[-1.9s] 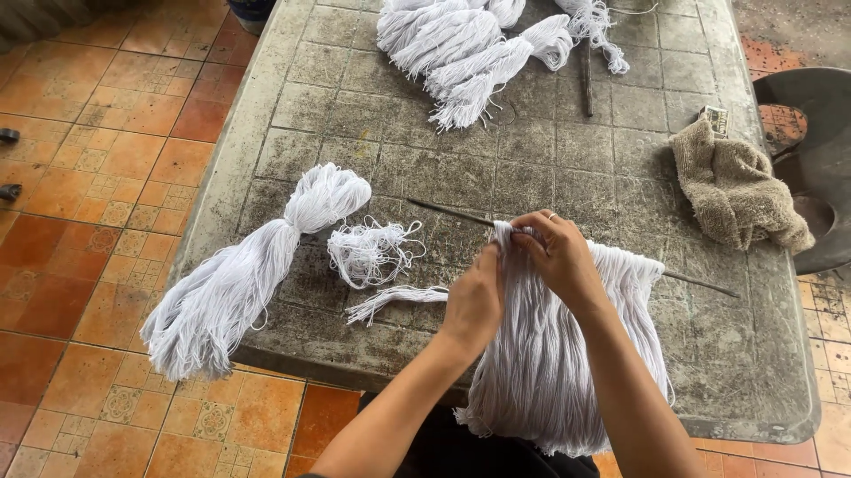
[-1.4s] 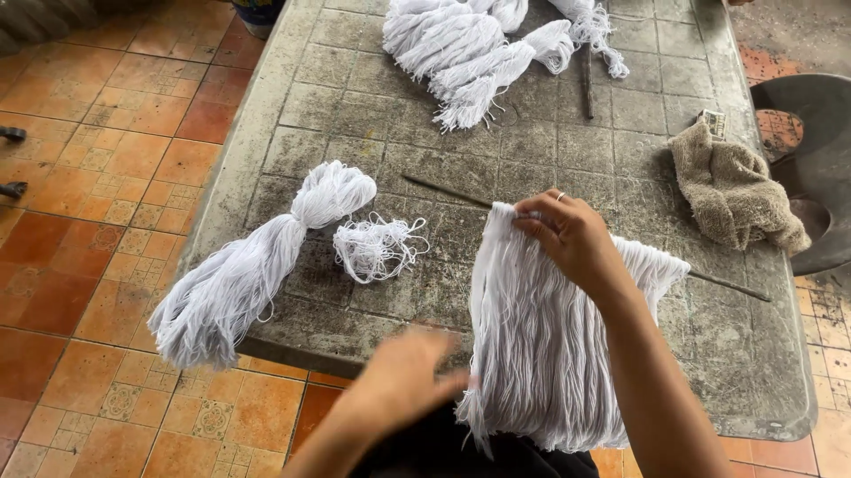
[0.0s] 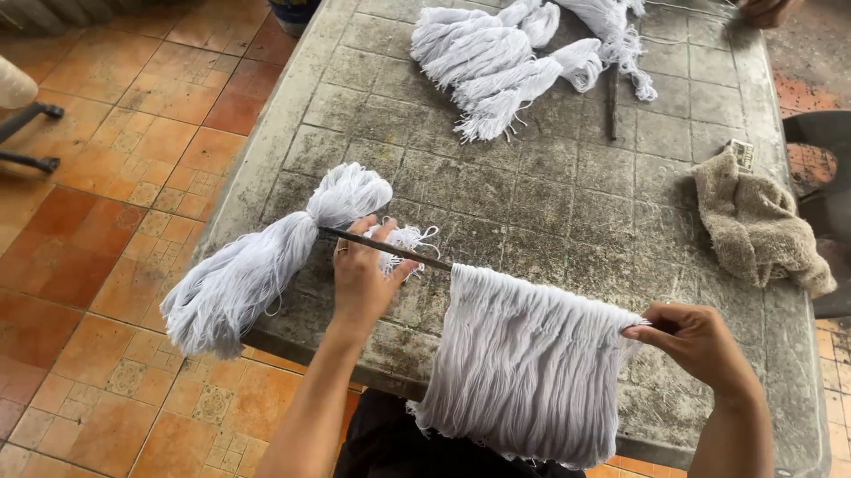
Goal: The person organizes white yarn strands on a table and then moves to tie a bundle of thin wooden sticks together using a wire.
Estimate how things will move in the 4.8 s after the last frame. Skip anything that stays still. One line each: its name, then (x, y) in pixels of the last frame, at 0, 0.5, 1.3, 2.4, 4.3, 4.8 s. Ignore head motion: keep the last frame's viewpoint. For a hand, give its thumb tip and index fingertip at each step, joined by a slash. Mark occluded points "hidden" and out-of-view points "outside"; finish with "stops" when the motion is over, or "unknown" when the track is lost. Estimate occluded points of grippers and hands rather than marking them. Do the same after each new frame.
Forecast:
rod draped with white yarn: (525, 352) (515, 341) (394, 263) (386, 193) hidden hidden
small tangled clump of white yarn: (402, 247) (311, 193) hidden hidden hidden hidden
large knotted white yarn bundle: (266, 263) (236, 242) (236, 237) (236, 237) hidden hidden
left hand: (421, 268)/(396, 227) (303, 202)/(314, 181) (363, 277)/(350, 260) (454, 280)/(473, 246) unknown
right hand: (630, 339)/(636, 343) (613, 323)/(619, 324) (436, 183)/(453, 186) (651, 396)/(653, 383) outside unknown

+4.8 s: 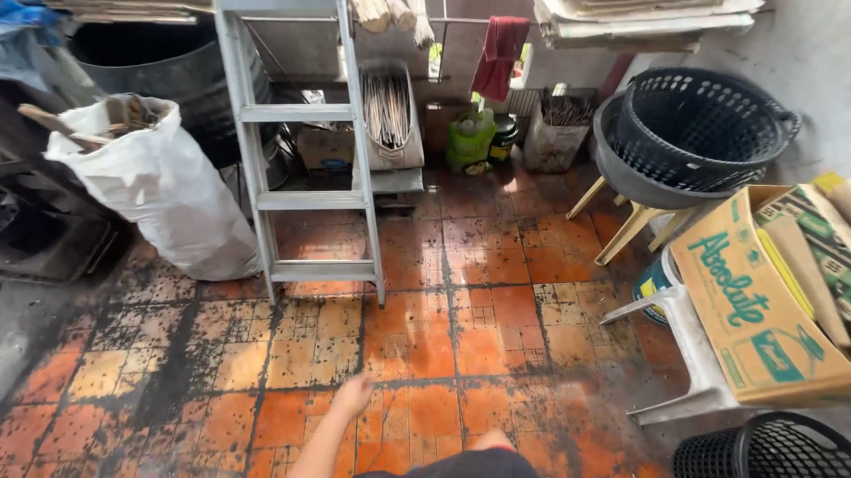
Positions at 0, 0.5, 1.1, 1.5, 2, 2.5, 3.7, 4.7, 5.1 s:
tied bundle of thin sticks: (420, 16) (420, 16) outside outside (467, 11) (460, 21) (461, 24) stops
left hand: (370, 391)/(372, 388) (460, 132)/(464, 130) (429, 9)/(435, 18) outside outside/(463, 0) (459, 8)/(453, 4) (474, 3)/(466, 0) (466, 2)/(463, 2) (472, 5)/(472, 8)

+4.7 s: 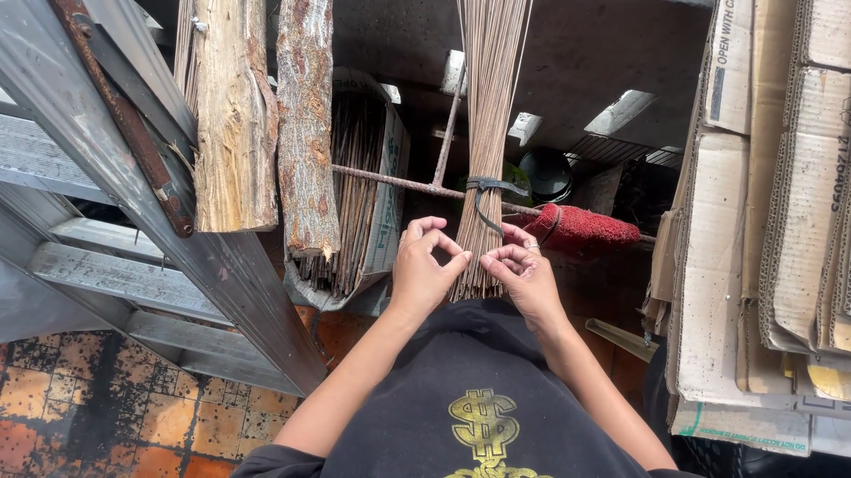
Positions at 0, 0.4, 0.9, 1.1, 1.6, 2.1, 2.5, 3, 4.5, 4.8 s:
thin wooden stick: hidden hidden (468, 345) (461, 367) (415, 448) (375, 423) outside outside outside outside
left hand: (464, 258)/(456, 255) (480, 265)/(479, 270) (477, 330)/(471, 322) (460, 402)/(455, 392) (426, 420)/(445, 397) (278, 457)/(185, 476) outside outside outside outside
right hand: (480, 260)/(486, 259) (467, 311)/(484, 273) (482, 338)/(482, 331) (462, 371)/(455, 351) outside outside outside outside outside outside

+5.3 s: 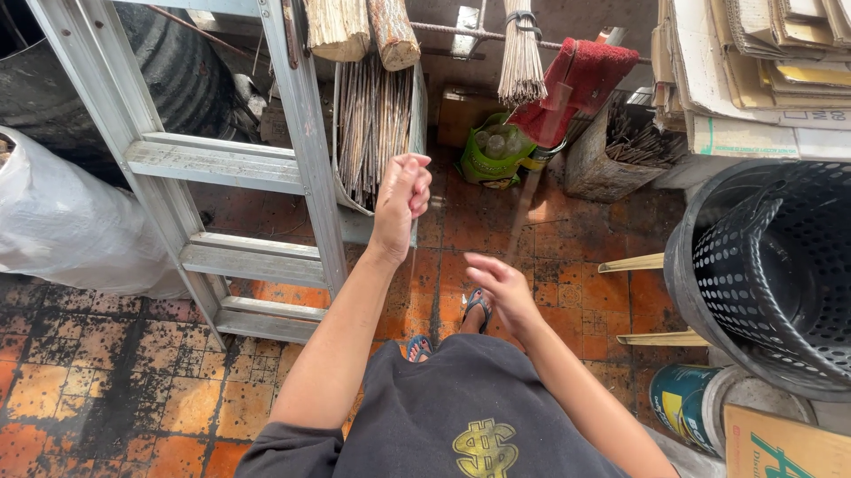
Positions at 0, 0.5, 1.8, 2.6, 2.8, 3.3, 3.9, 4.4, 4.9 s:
tied bundle of thin sticks: (521, 35) (521, 35) (521, 35) (521, 35) (521, 35) (512, 18) (513, 21) (511, 20) (518, 21)
thin wooden stick: (523, 212) (531, 166) (552, 38) outside outside outside (544, 14) (542, 7) outside
bent thin stick tip: (412, 272) (429, 195) (651, 70) outside stops
left hand: (420, 166)/(426, 162) (328, 179)/(347, 180) (669, 5)/(671, 11) outside outside (536, 21)/(512, 14) (535, 26)/(534, 19) (541, 39)/(531, 37) (527, 44)/(523, 46)
right hand: (462, 276)/(464, 256) (468, 226)/(467, 225) (580, 81)/(580, 73) (576, 48)/(581, 32) (573, 39)/(572, 38) (545, 21)/(548, 35) (540, 51)/(542, 52) (542, 42)/(546, 50) (538, 32)/(550, 34)

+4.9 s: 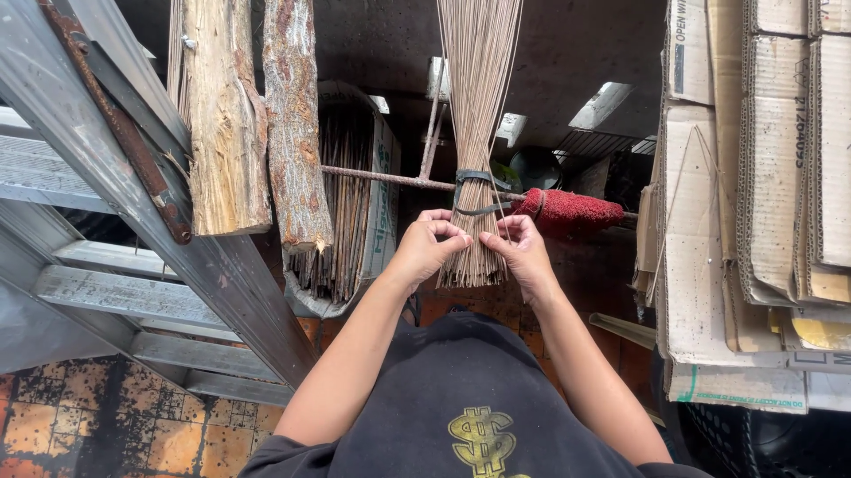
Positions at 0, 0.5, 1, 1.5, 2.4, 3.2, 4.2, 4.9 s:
thin wooden stick: (495, 179) (507, 144) (497, 132) (525, 170) outside outside outside outside
thin wooden stick: hidden hidden hidden (478, 334) (412, 463) outside outside outside
left hand: (468, 244)/(464, 242) (469, 245)/(468, 241) (469, 248)/(469, 246) (462, 297)/(468, 309) outside outside outside outside
right hand: (482, 232)/(501, 223) (476, 233)/(481, 232) (476, 234)/(482, 233) (471, 299)/(473, 291) outside outside outside outside

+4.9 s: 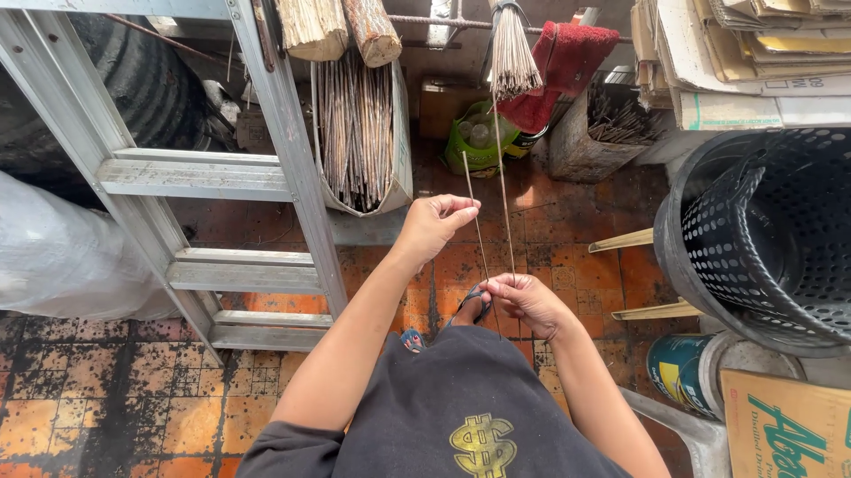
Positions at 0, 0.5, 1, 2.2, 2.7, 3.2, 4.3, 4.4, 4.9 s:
thin wooden stick: (504, 193) (507, 195) (504, 194) (497, 192) (670, 185) (739, 132) hidden hidden outside
thin wooden stick: (477, 228) (481, 225) (468, 187) hidden (651, 176) (692, 124) hidden hidden outside
left hand: (475, 212)/(476, 205) (487, 228)/(487, 216) (480, 210)/(478, 201) (456, 176)/(482, 173) (401, 194)/(408, 216) (532, 183)/(532, 201) outside outside outside
right hand: (487, 284)/(482, 286) (485, 283)/(480, 287) (483, 281)/(476, 282) (472, 251)/(454, 236) (558, 200)/(541, 194) (612, 133)/(599, 129) unknown

